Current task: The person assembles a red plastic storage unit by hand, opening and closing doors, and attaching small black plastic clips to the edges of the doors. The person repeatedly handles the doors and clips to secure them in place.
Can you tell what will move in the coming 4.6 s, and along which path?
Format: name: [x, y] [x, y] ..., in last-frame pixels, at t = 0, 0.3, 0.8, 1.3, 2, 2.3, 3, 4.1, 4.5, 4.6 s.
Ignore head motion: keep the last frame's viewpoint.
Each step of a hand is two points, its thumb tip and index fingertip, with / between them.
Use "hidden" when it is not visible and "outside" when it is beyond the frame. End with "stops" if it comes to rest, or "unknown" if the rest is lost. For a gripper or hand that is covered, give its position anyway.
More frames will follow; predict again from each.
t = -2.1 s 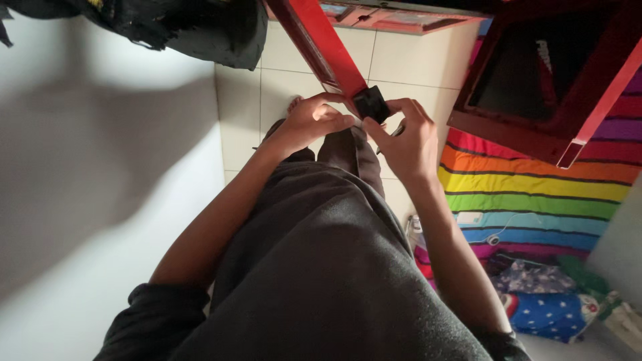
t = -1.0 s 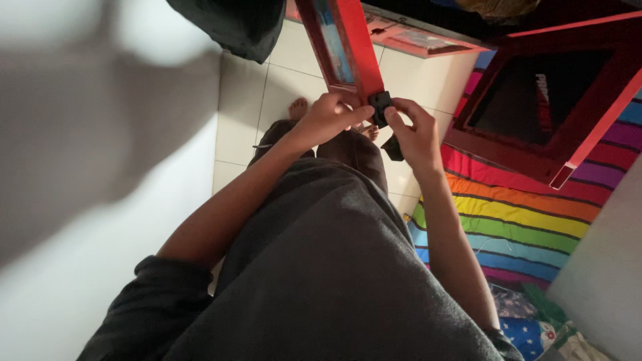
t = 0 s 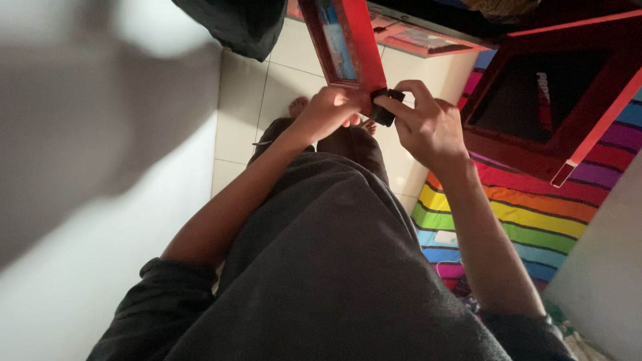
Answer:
red plastic cabinet door: [343, 45] [344, 49] [347, 46] [355, 52] [323, 48] [327, 48] [535, 243] stops
red plastic cabinet door: [542, 97] [542, 97] [542, 97] [542, 97] [542, 97] [542, 97] [542, 97] [542, 97] outside outside
small black plastic clip: [385, 106] [382, 105] [387, 105] [399, 102] [369, 107] [366, 108] [591, 332] stops
small black plastic clip: hidden hidden hidden hidden [395, 138] [391, 140] [502, 163] [616, 194] [583, 179] [592, 183]
left hand: [367, 101]/[367, 109] [371, 108]/[364, 118] [372, 112]/[367, 115] [372, 109]/[368, 109] [373, 103]/[371, 100] [366, 107]/[362, 103] [492, 178]/[458, 173] [574, 189]/[571, 174] [567, 176]/[566, 168] [561, 173]/[557, 167]
right hand: [400, 110]/[379, 98] [403, 103]/[378, 84] [383, 112]/[404, 92] [394, 106]/[414, 90] [386, 100]/[386, 88] [380, 104]/[380, 95] [561, 131]/[501, 131] [599, 201]/[620, 191] [567, 186]/[591, 179] [573, 191]/[606, 180]

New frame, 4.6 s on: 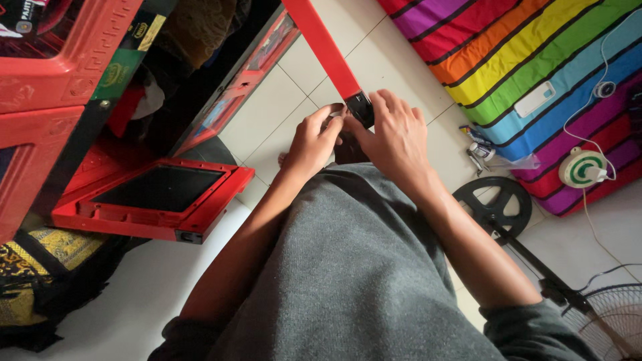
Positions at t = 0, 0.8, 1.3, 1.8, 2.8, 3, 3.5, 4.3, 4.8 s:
red plastic cabinet door: [323, 48] [321, 48] [326, 57] [336, 62] [326, 60] [329, 64] [332, 60] [355, 22] [331, 38]
small black plastic clip: [360, 108] [356, 105] [363, 108] [367, 108] [369, 92] [370, 93] [371, 85] [436, 50] [387, 76]
left hand: [341, 115]/[348, 110] [347, 122]/[350, 121] [350, 123]/[350, 123] [348, 119]/[350, 119] [360, 126]/[352, 95] [367, 121]/[356, 100] [369, 126]/[360, 94] [356, 130]/[351, 94] [359, 124]/[361, 99]
right hand: [348, 123]/[372, 99] [371, 118]/[337, 109] [361, 122]/[367, 91] [361, 124]/[369, 96] [374, 94]/[369, 80] [372, 96]/[367, 83] [376, 89]/[374, 74] [423, 67]/[445, 46] [380, 92]/[399, 76]

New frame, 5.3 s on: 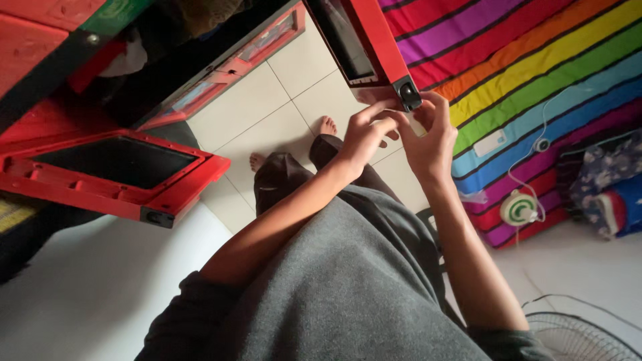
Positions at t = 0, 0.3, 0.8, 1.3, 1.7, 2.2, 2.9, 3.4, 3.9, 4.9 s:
red plastic cabinet door: [112, 170] [112, 170] [112, 170] [112, 170] [112, 72] [142, 32] [176, 193] stops
red plastic cabinet door: [359, 45] [349, 43] [349, 39] [350, 23] outside outside outside [383, 2] stops
small black plastic clip: [407, 93] [399, 96] [396, 96] [365, 106] outside stops
small black plastic clip: hidden hidden hidden hidden hidden hidden hidden hidden [361, 93] [408, 119]
small black plastic clip: hidden hidden hidden hidden hidden hidden hidden hidden [353, 81] [419, 128]
left hand: [395, 122]/[404, 109] [386, 124]/[400, 103] [376, 120]/[393, 108] [336, 120]/[352, 114] [130, 102]/[117, 85] [169, 59]/[113, 33] outside [204, 39]/[183, 31] [364, 98]/[354, 71] [420, 137]/[421, 126]
right hand: [398, 116]/[422, 96] [396, 119]/[416, 95] [411, 101]/[418, 100] [374, 112]/[379, 105] [305, 115]/[322, 79] [265, 25]/outside [402, 41]/[391, 9] [329, 112]/[326, 93] [375, 102]/[371, 94] [417, 123]/[415, 117]

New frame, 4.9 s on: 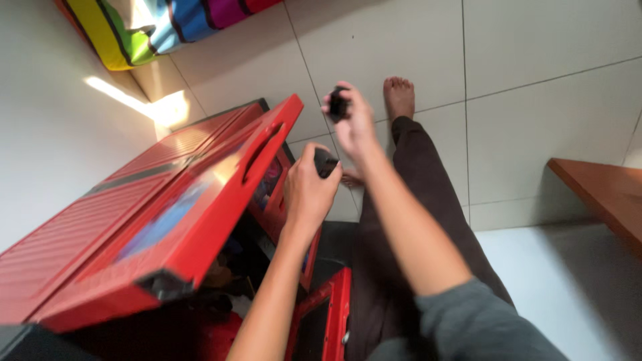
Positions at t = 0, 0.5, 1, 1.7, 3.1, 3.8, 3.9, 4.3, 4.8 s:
small black plastic clip: [338, 104] [294, 101] [296, 109] [284, 97] hidden hidden hidden hidden hidden
small black plastic clip: [325, 162] [328, 146] [347, 110] [351, 105] [340, 140] [331, 141] [330, 142] [320, 151] [321, 148]
left hand: [340, 164]/[324, 154] [343, 142]/[330, 130] [355, 114]/[343, 90] [359, 107]/[343, 85] [349, 140]/[338, 119] [342, 137]/[329, 123] [341, 139]/[328, 126] [331, 147]/[319, 136] [331, 144]/[319, 133]
right hand: [348, 93]/[342, 85] [301, 94]/[294, 89] [308, 104]/[303, 102] [303, 103]/[293, 103] [312, 91]/[300, 94] [300, 95]/[290, 99] [299, 96]/[291, 100] [302, 95]/[292, 96] [301, 96]/[292, 108]

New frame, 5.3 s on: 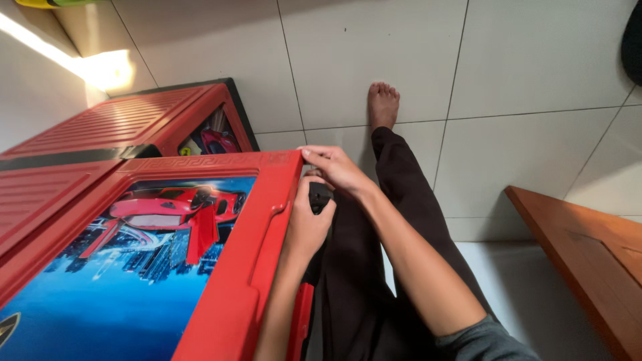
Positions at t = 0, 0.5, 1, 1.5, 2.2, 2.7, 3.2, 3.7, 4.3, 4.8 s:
red plastic cabinet door: [135, 261] [139, 263] [107, 215] [4, 123] [64, 80] [63, 86] [64, 96] [84, 98] [64, 34] [64, 34]
small black plastic clip: hidden hidden hidden hidden outside [220, 3] [220, 15] [238, 18] [285, 6] [344, 80]
small black plastic clip: [320, 197] [319, 207] [284, 143] [266, 148] [267, 129] [268, 135] [270, 137] [267, 141] [277, 127] [273, 157]
left hand: [331, 199]/[322, 184] [326, 213]/[317, 187] [302, 156]/[295, 131] [290, 149]/[286, 132] [286, 127]/[280, 118] [282, 134]/[277, 123] [283, 137]/[277, 125] [280, 142]/[274, 130] [290, 129]/[282, 119] [287, 156]/[274, 145]
right hand: [305, 151]/[292, 154] [307, 166]/[300, 172] [277, 108]/[272, 73] [218, 13]/outside [202, 23]/outside [214, 30]/outside [214, 42]/outside [239, 43]/[220, 6] [298, 7]/outside [345, 55]/[327, 61]

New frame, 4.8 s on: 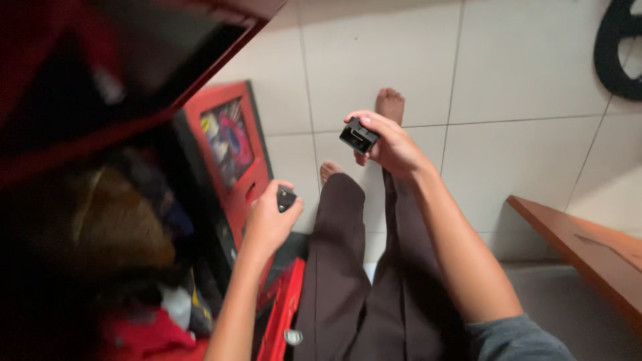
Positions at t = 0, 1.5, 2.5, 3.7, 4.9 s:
red plastic cabinet door: [281, 311] [202, 295] [190, 266] [179, 231] [274, 210]
small black plastic clip: [359, 135] [326, 213] [318, 214] hidden hidden
small black plastic clip: [286, 199] [291, 240] [284, 216] [268, 208] [375, 43]
left hand: [299, 199]/[287, 187] [303, 237]/[273, 220] [301, 216]/[260, 188] [284, 209]/[243, 174] [396, 71]/outside
right hand: [362, 114]/[345, 118] [326, 203]/[319, 211] [324, 207]/[320, 218] [317, 179]/[312, 203] [389, 45]/[381, 28]

